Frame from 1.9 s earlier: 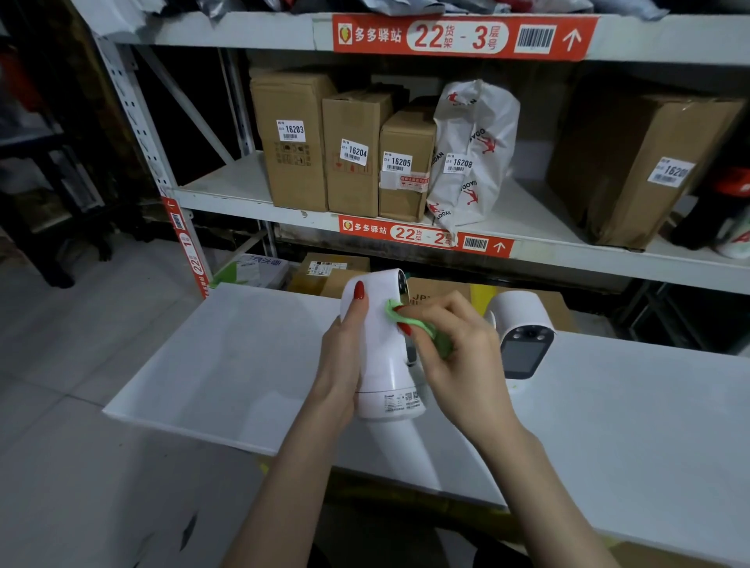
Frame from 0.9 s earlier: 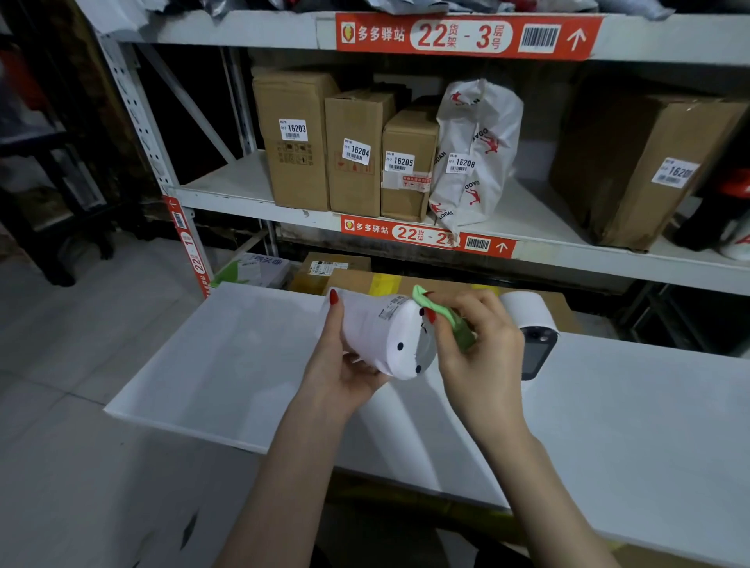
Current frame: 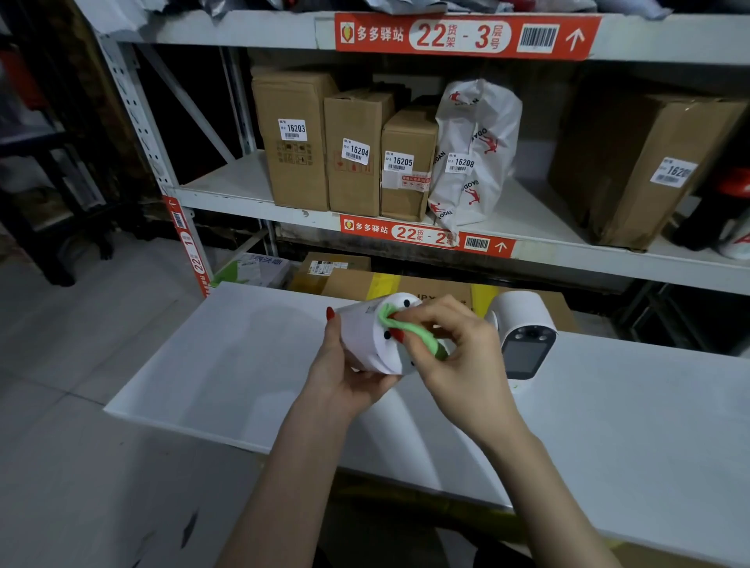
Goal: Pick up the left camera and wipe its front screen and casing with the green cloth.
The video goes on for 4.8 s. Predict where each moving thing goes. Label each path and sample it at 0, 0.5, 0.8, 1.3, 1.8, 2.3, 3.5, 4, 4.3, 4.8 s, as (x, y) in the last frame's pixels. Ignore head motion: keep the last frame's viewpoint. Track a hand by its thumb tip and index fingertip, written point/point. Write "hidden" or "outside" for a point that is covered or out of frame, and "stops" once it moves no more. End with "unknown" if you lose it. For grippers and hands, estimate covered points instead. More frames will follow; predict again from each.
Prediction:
white camera with black screen: (375, 335) (371, 332) (368, 328) (366, 323) (370, 321) (376, 325) (375, 332) (372, 331) stops
small green cloth: (411, 329) (404, 346) (414, 337) (420, 333) (437, 323) (444, 317) (423, 335) (417, 337) (427, 328) (416, 343)
left hand: (345, 302)/(388, 326) (339, 305)/(384, 326) (333, 306)/(373, 326) (329, 306)/(374, 320) (337, 300)/(376, 321) (336, 298)/(375, 319) (341, 299)/(383, 319) (337, 300)/(378, 321) (338, 302)/(375, 324) (331, 304)/(368, 325)
right hand: (403, 331)/(391, 318) (395, 349)/(380, 342) (404, 340)/(392, 331) (408, 334)/(399, 327) (426, 325)/(418, 313) (434, 319)/(426, 308) (409, 335)/(402, 326) (405, 340)/(398, 330) (416, 331)/(409, 322) (405, 344)/(400, 340)

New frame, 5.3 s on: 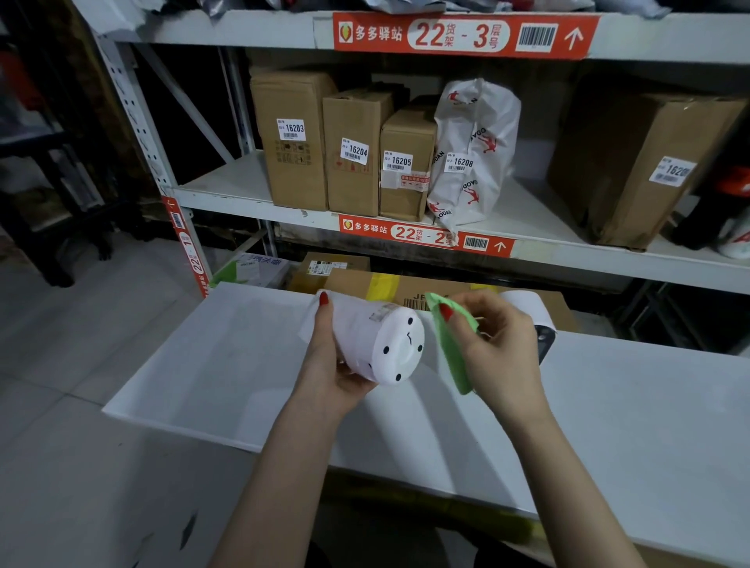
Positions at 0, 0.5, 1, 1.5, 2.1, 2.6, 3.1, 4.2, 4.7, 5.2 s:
white camera with black screen: (366, 337) (373, 335) (375, 329) (400, 304) (388, 323) (395, 321) (390, 318) (376, 316) (379, 320) (376, 322)
small green cloth: (452, 335) (437, 337) (419, 320) (432, 375) (431, 391) (438, 387) (449, 384) (395, 352) (399, 352) (404, 353)
left hand: (333, 291)/(369, 310) (368, 297)/(369, 322) (369, 294)/(360, 316) (345, 274)/(358, 281) (346, 281)/(368, 292) (369, 292)/(374, 290) (377, 302)/(365, 282) (402, 315)/(343, 270) (403, 318)/(341, 274) (401, 317)/(338, 275)
right hand: (448, 305)/(442, 307) (412, 323)/(406, 327) (370, 391)/(408, 315) (396, 343)/(406, 322) (406, 353)/(388, 344) (411, 347)/(397, 343) (409, 337)/(408, 327) (400, 358)/(378, 343) stops

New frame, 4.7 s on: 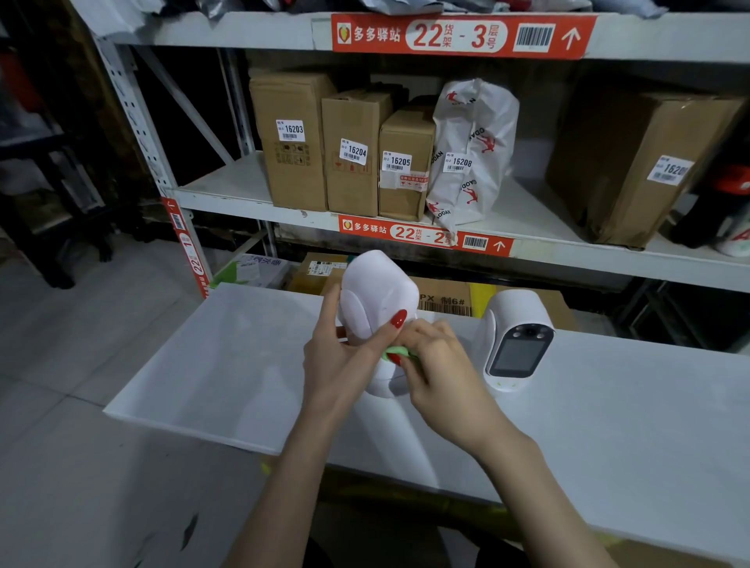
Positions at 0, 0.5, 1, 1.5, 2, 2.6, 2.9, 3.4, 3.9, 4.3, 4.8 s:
white camera with black screen: (379, 320) (375, 322) (375, 323) (382, 324) (376, 320) (369, 318) (379, 317) (381, 315) (378, 314) (355, 322) (360, 323)
small green cloth: (398, 351) (403, 352) (397, 355) (410, 339) (403, 349) (450, 325) (454, 331) (440, 339) (433, 325) (419, 390) (403, 395)
left hand: (402, 317)/(341, 274) (400, 316)/(337, 275) (400, 318)/(337, 277) (412, 314)/(350, 279) (400, 316)/(338, 276) (386, 299)/(326, 276) (386, 302)/(338, 273) (358, 289)/(346, 279) (329, 282)/(357, 286) (302, 282)/(352, 288) (305, 290)/(357, 295)
right hand: (407, 360)/(379, 344) (404, 359)/(376, 346) (411, 361)/(380, 344) (438, 365)/(408, 338) (418, 358)/(389, 341) (446, 313)/(430, 304) (456, 318)/(440, 305) (388, 356)/(408, 312) (379, 360)/(410, 312) (396, 321)/(384, 353) (384, 333)/(362, 345)

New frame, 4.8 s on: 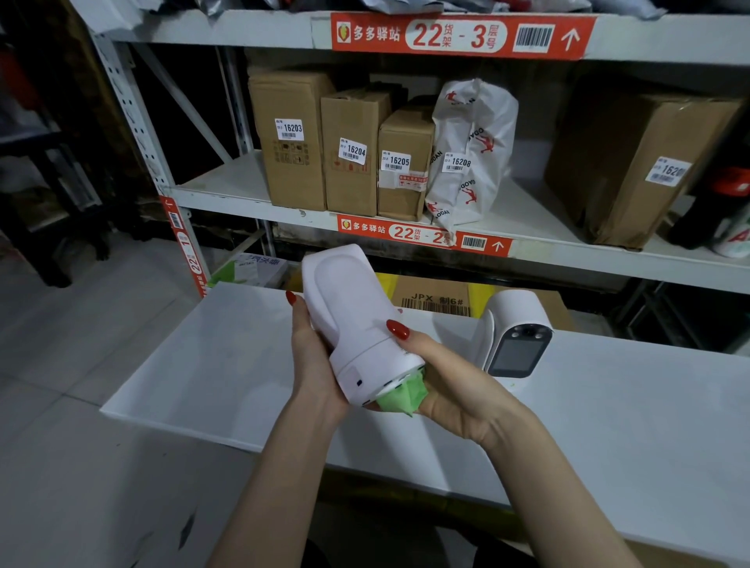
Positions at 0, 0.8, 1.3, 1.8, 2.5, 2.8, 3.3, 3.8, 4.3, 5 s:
white camera with black screen: (359, 323) (381, 309) (373, 316) (382, 322) (391, 320) (379, 311) (370, 311) (385, 317) (388, 320) (393, 327)
small green cloth: (402, 395) (433, 320) (422, 317) (431, 388) (436, 384) (439, 374) (413, 334) (409, 346) (407, 350) (415, 349)
left hand: (304, 289)/(355, 295) (354, 282)/(368, 290) (342, 286)/(359, 300) (342, 287)/(365, 298) (383, 305)/(358, 280) (368, 297)/(339, 269) (384, 306)/(335, 262) (398, 318)/(350, 262) (396, 323)/(351, 268) (402, 325)/(359, 273)
right hand: (383, 333)/(361, 345) (374, 366)/(412, 318) (371, 355)/(402, 322) (392, 336)/(399, 336) (402, 333)/(405, 331) (424, 306)/(410, 336) (408, 331)/(391, 317) (423, 356)/(402, 335) (411, 355)/(387, 343) (435, 360)/(410, 344)

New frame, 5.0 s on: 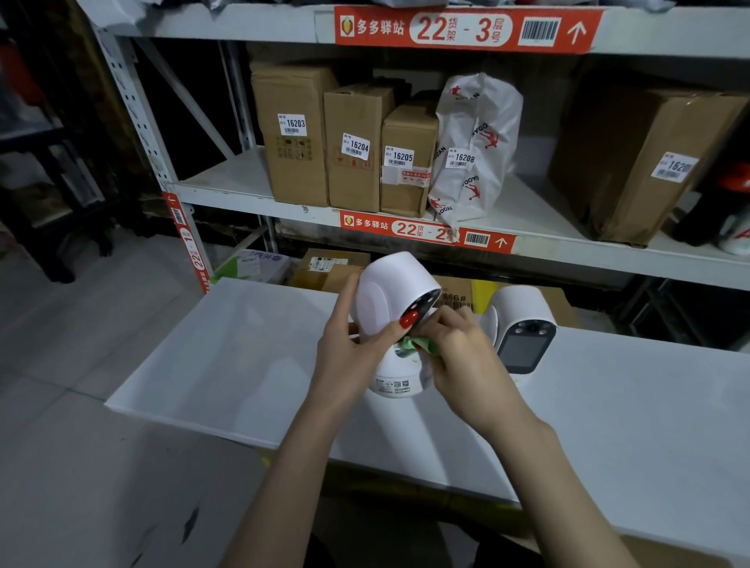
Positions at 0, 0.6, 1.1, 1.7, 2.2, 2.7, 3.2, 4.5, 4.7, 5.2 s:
small green cloth: (418, 344) (419, 345) (415, 349) (426, 329) (462, 317) (442, 340) (436, 340) hidden hidden (437, 357)
left hand: (406, 321)/(363, 268) (405, 315)/(362, 266) (406, 322)/(365, 271) (401, 312)/(352, 264) (402, 304)/(350, 258) (404, 307)/(352, 256) (391, 298)/(354, 264) (399, 312)/(375, 299) (390, 323)/(377, 304) (401, 330)/(381, 310)
right hand: (438, 355)/(414, 340) (424, 355)/(401, 340) (416, 353)/(394, 346) (422, 327)/(405, 322) (467, 307)/(452, 297) (391, 368)/(409, 307) (382, 373)/(408, 308) (369, 372)/(411, 335) (373, 377)/(410, 340) (440, 361)/(431, 345)

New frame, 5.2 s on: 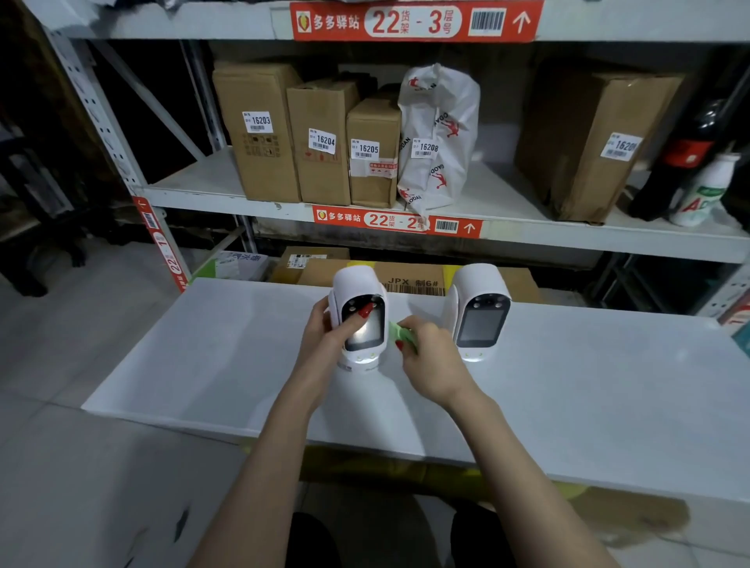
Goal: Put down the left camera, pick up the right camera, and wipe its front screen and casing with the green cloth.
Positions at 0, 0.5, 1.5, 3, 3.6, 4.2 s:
small green cloth: (404, 336) (477, 288) (516, 322) (495, 275) (482, 282) (476, 292)
white camera with black screen: (477, 312) (477, 312) (474, 313) (468, 333) (459, 331) (453, 329)
left hand: (367, 312)/(350, 296) (403, 292)/(342, 246) (482, 308)/(456, 281) (476, 297)/(462, 306) (472, 296)/(453, 304) (454, 284)/(446, 303)
right hand: (407, 339)/(398, 326) (493, 297)/(466, 262) (480, 324)/(484, 292) (493, 286)/(483, 270) (481, 284)/(470, 272) (475, 291)/(465, 280)

